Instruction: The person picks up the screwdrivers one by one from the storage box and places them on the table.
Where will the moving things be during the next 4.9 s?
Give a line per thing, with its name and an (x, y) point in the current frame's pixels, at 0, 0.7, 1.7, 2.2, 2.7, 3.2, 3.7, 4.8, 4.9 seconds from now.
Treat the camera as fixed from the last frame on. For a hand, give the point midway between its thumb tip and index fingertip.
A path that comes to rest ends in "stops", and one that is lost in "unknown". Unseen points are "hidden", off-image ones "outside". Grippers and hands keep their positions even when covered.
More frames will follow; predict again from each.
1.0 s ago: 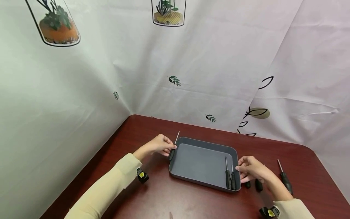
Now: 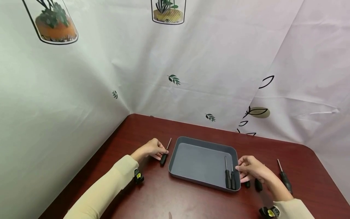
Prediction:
left hand: (164, 155) (163, 157) (163, 157) (163, 157) (163, 154) (166, 150) (173, 152) (197, 162) (199, 163)

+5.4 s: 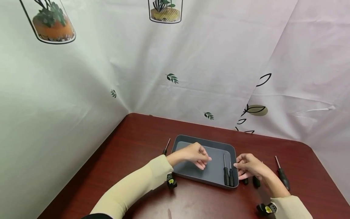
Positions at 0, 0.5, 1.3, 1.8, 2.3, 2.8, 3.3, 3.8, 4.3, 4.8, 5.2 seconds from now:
left hand: (207, 163) (217, 167) (224, 173) (221, 175) (222, 176) (225, 177) (226, 178) (226, 177) (224, 176) stops

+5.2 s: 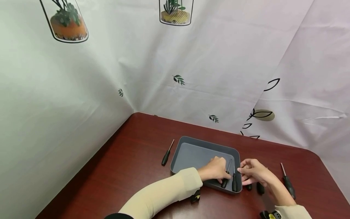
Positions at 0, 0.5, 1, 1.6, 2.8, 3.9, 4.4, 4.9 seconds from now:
black-handled screwdriver: (227, 175) (225, 174) (223, 174) (218, 172) (211, 164) (188, 150) (179, 146) (171, 146)
left hand: (227, 179) (225, 177) (223, 177) (220, 174) (212, 164) (188, 149) (179, 145) (170, 145)

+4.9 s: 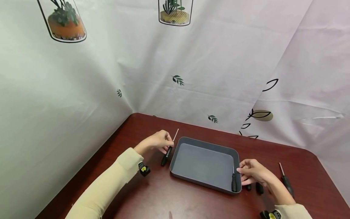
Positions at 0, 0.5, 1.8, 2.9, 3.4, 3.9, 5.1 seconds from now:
black-handled screwdriver: (171, 147) (165, 145) (158, 150) stops
left hand: (170, 146) (163, 145) (155, 150) (157, 151) (157, 151) (157, 150) (157, 147)

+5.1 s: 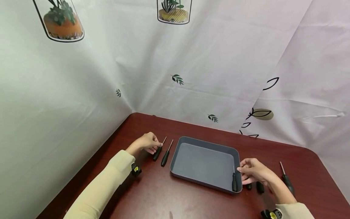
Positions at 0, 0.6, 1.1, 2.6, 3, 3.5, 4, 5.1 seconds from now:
left hand: (157, 147) (167, 146) (182, 148) (220, 170) (226, 175) (230, 176) (231, 178) (236, 181)

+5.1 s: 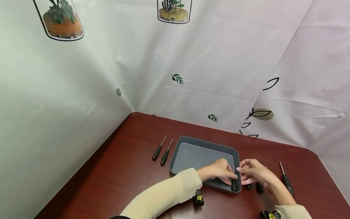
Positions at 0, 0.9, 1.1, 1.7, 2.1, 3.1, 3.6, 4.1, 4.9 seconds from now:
short black-handled screwdriver: (234, 180) (234, 180) (234, 180) (234, 180) (234, 180) (228, 175) (223, 173) (221, 170) (209, 161)
left hand: (236, 181) (234, 182) (235, 182) (237, 183) (236, 182) (229, 176) (225, 174) (222, 171) (210, 161)

